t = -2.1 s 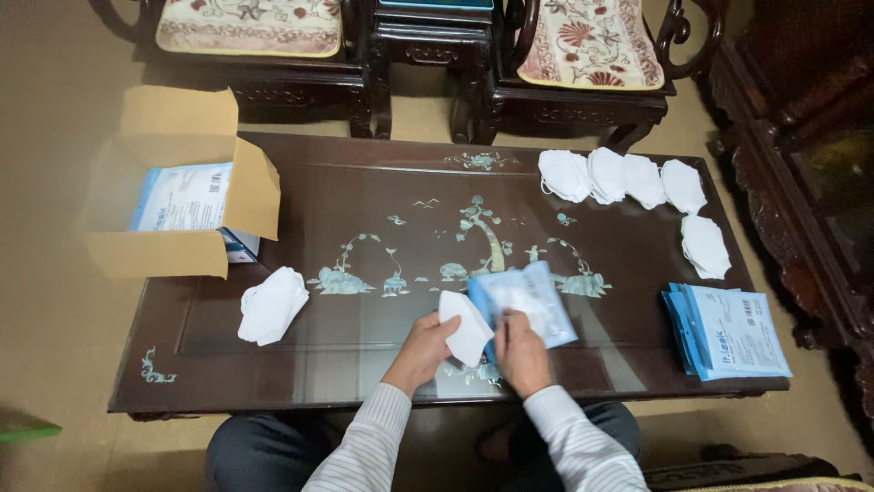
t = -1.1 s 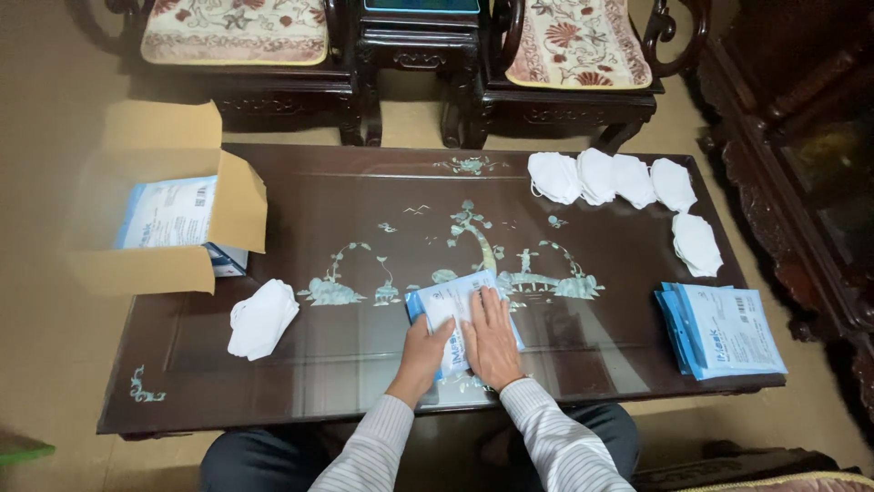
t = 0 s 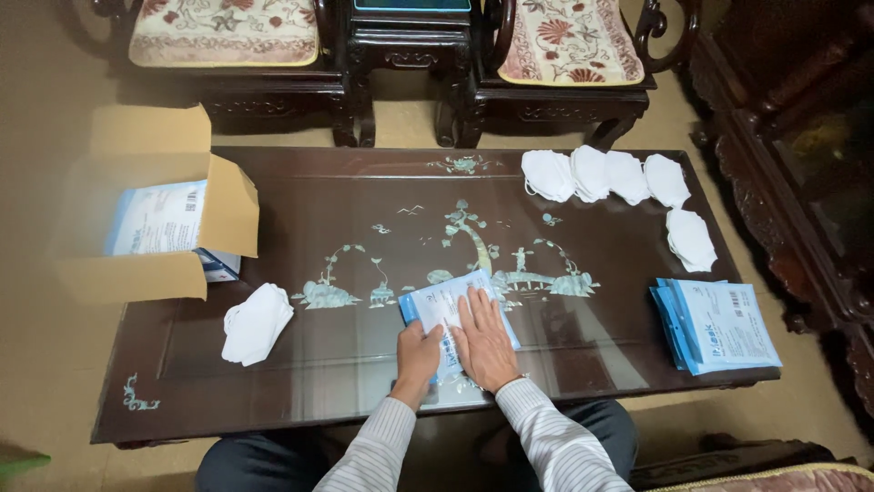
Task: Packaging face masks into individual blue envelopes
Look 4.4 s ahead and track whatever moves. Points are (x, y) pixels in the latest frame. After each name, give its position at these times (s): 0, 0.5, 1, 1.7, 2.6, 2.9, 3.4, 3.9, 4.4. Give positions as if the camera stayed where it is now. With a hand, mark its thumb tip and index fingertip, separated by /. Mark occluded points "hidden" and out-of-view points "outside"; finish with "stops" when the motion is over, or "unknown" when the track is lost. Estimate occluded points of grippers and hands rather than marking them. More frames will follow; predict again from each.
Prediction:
blue and white mask envelope: (459, 323) (468, 323) (559, 303) stops
white folded face mask: (257, 324) (257, 324) (257, 324) (260, 316) (371, 308) (426, 302) (422, 304) (429, 337) (423, 321)
left hand: (445, 327)/(440, 336) (412, 325)/(398, 315) (410, 328)/(407, 320) (266, 340)/(230, 327) (355, 316)/(345, 313) (408, 299)/(415, 305) (419, 313)/(419, 316) (419, 333)/(421, 321) (421, 312)/(419, 311)
right hand: (453, 330)/(459, 298) (457, 326)/(470, 296) (551, 307)/(557, 284) (547, 306)/(558, 287) (519, 299)/(524, 285) (438, 314)/(435, 316) (436, 317)/(434, 317) (453, 307)/(443, 312) (458, 307)/(462, 301)

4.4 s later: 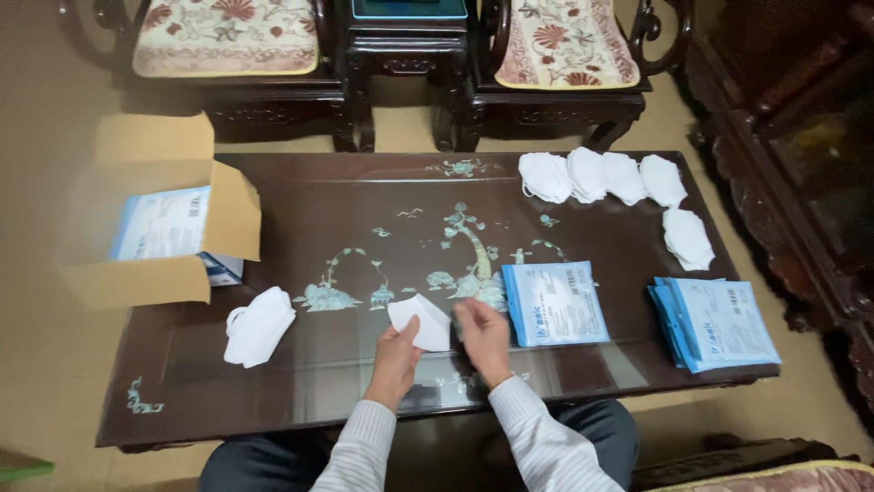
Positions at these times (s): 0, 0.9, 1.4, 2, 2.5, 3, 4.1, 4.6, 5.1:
blue and white mask envelope: (556, 303) (510, 308) (457, 324) (457, 321) (458, 322) (458, 322) (558, 300) stops
white folded face mask: (422, 323) (451, 337) (419, 334) hidden hidden hidden hidden hidden hidden
left hand: (420, 314)/(418, 313) (450, 326)/(450, 328) (406, 310)/(412, 322) (456, 319)/(448, 321) (443, 322)/(440, 321) (438, 327)/(435, 326) (390, 324)/(392, 318) (257, 338)/(233, 330) (263, 346)/(227, 330)
right hand: (457, 308)/(461, 302) (489, 321)/(492, 319) (454, 324)/(462, 313) (459, 327)/(467, 294) (455, 330)/(462, 298) (451, 333)/(458, 301) (549, 306)/(557, 282) stops

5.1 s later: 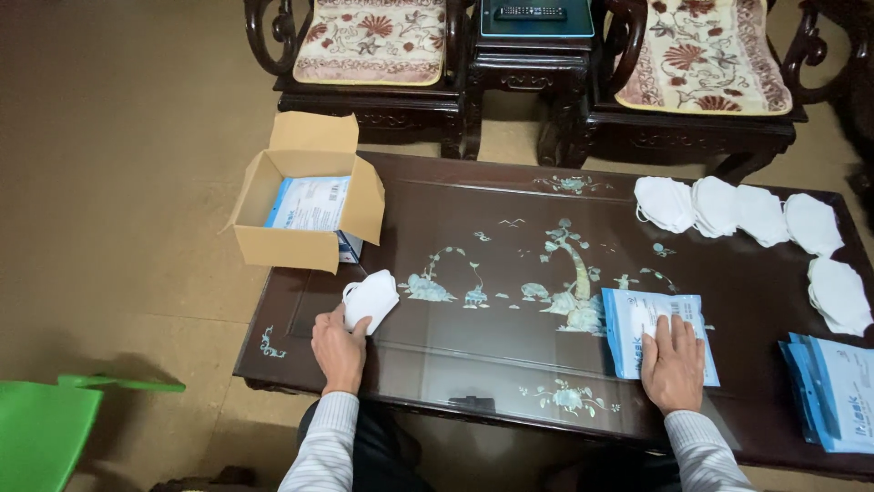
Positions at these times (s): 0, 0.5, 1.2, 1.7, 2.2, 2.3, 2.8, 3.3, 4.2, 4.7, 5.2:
blue and white mask envelope: (658, 336) (658, 336) (658, 336) (658, 336) (658, 336) (658, 336) (658, 336) (658, 336) (593, 331) (555, 337) (552, 336)
white folded face mask: (370, 301) (372, 300) (375, 298) (519, 321) (524, 315) (525, 317) (529, 333) (515, 332) (540, 349) (522, 341) hidden
left hand: (368, 321)/(342, 302) (367, 320)/(347, 309) (366, 316)/(357, 318) (503, 322)/(497, 322) (517, 325)/(514, 329) (520, 328)/(516, 329) (517, 340)/(516, 335) (518, 322)/(514, 322) (538, 337)/(536, 341) (523, 304)/(529, 319) (550, 335)/(541, 335)
right hand: (647, 340)/(662, 318) (646, 341)/(662, 320) (644, 342)/(669, 320) (531, 324)/(532, 315) (533, 327)/(533, 332) (531, 328)/(532, 334) (555, 316)/(536, 330) (548, 325)/(557, 318) (568, 346)/(573, 342) (552, 341)/(564, 317) (547, 344)/(557, 313)

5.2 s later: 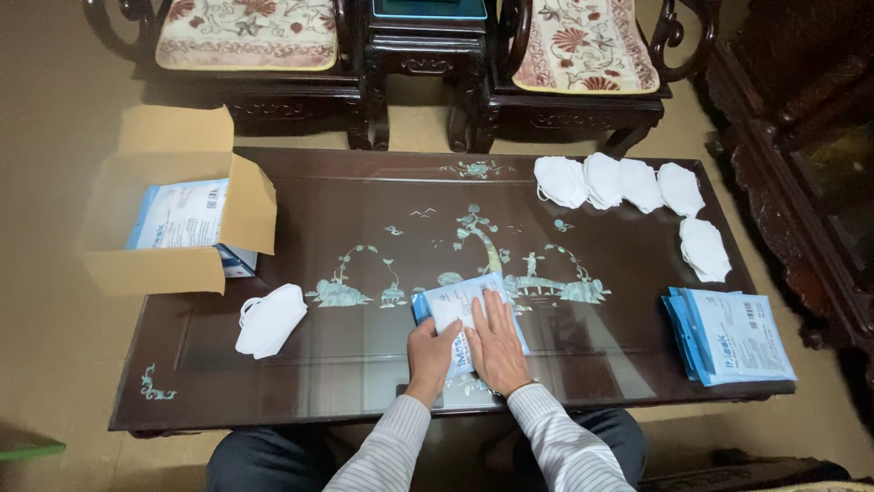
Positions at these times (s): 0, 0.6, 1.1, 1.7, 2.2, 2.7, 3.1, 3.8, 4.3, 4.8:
blue and white mask envelope: (470, 324) (470, 325) (470, 328) (569, 311) stops
white folded face mask: (270, 321) (270, 321) (270, 321) (270, 321) (270, 321) (272, 317) (273, 317) (266, 315) (438, 309) (434, 307)
left hand: (468, 323)/(460, 324) (450, 326)/(447, 330) (418, 319)/(413, 314) (401, 323)/(398, 313) (273, 329)/(254, 321) (275, 340)/(246, 326) (277, 339)/(239, 326) (274, 335)/(270, 332) (436, 315)/(429, 313) (430, 317)/(430, 320)
right hand: (467, 332)/(473, 299) (463, 333)/(470, 300) (458, 334)/(470, 300) (561, 314)/(570, 291) (557, 315)/(568, 291) (556, 316)/(568, 294) (557, 316)/(568, 294) (555, 316)/(589, 286) (446, 317)/(446, 316) (447, 317)/(449, 327)

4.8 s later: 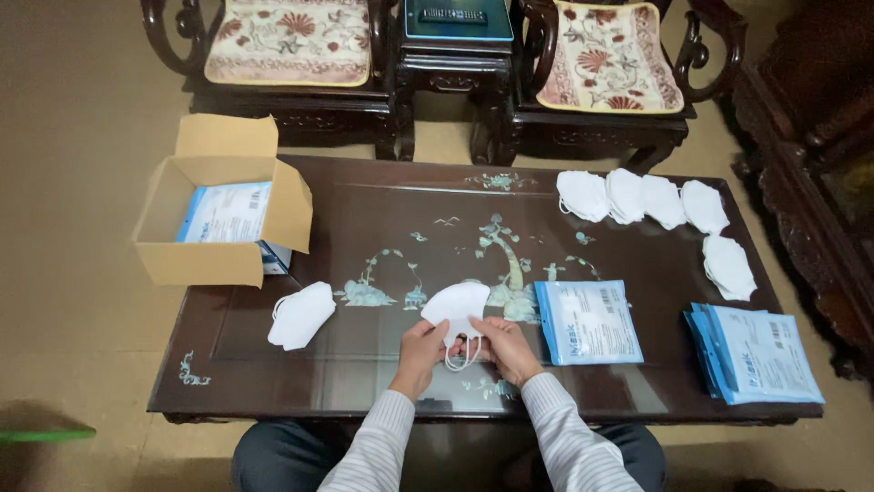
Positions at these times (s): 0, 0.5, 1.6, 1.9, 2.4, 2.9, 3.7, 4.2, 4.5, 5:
blue and white mask envelope: (589, 323) (589, 323) (589, 323) (589, 319) (495, 315) (470, 318) (477, 317) (476, 317) (475, 317) (492, 317)
white folded face mask: (456, 309) (457, 312) (457, 330) (457, 332) (453, 331) hidden hidden hidden hidden hidden
left hand: (451, 320)/(450, 322) (455, 329)/(453, 327) (453, 320)/(454, 320) (455, 317)/(454, 319) (450, 323)/(450, 323) (457, 298)/(461, 307) (464, 318)/(455, 314) (455, 322)/(457, 319) (452, 322)/(436, 338) (425, 312)/(420, 308)
right hand: (467, 319)/(469, 329) (466, 326)/(465, 328) (545, 320)/(569, 306) (557, 322)/(565, 323) (474, 327)/(475, 326) (480, 321)/(488, 293) (474, 323)/(481, 293) (471, 326)/(476, 295) (471, 326)/(477, 294) (480, 320)/(494, 291)

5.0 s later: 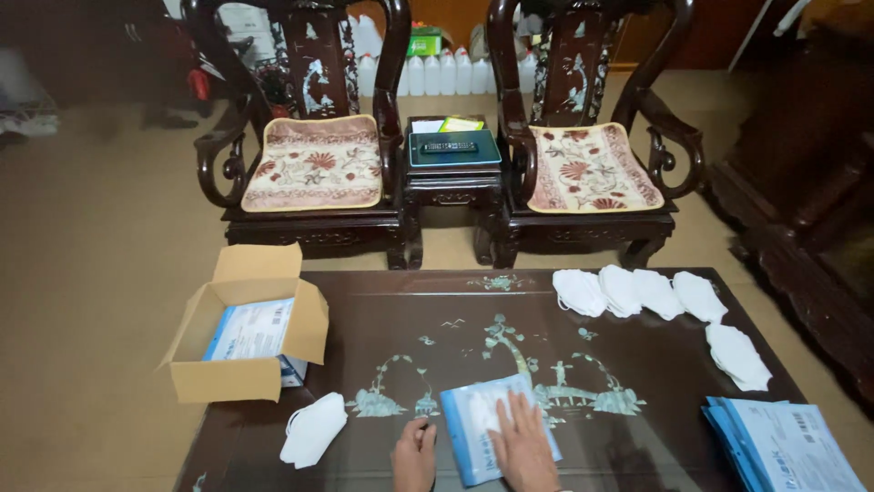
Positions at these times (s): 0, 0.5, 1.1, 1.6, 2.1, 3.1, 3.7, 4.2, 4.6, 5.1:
blue and white mask envelope: (498, 428) (605, 420) (602, 422) (602, 422) (602, 422) (602, 422) (602, 422) (595, 422) (511, 427) (485, 433)
white folded face mask: (314, 429) (314, 429) (312, 428) (306, 429) (464, 421) (474, 453) (463, 438) (465, 443) (472, 441) hidden
left hand: (432, 425)/(427, 421) (432, 431)/(432, 426) (313, 453)/(284, 440) (317, 439)/(316, 440) (456, 417)/(456, 420) (460, 442)/(462, 439) (462, 428)/(461, 429) (461, 430)/(464, 428) (467, 434)/(466, 439) (457, 413)/(477, 414)
right hand: (488, 432)/(499, 399) (597, 427)/(607, 401) (594, 421)/(604, 406) (593, 429)/(616, 400) (476, 429)/(474, 431) (484, 438)/(483, 431) (555, 411)/(567, 398) (568, 426)/(572, 425) (490, 443)/(495, 445) (495, 436)/(505, 401)

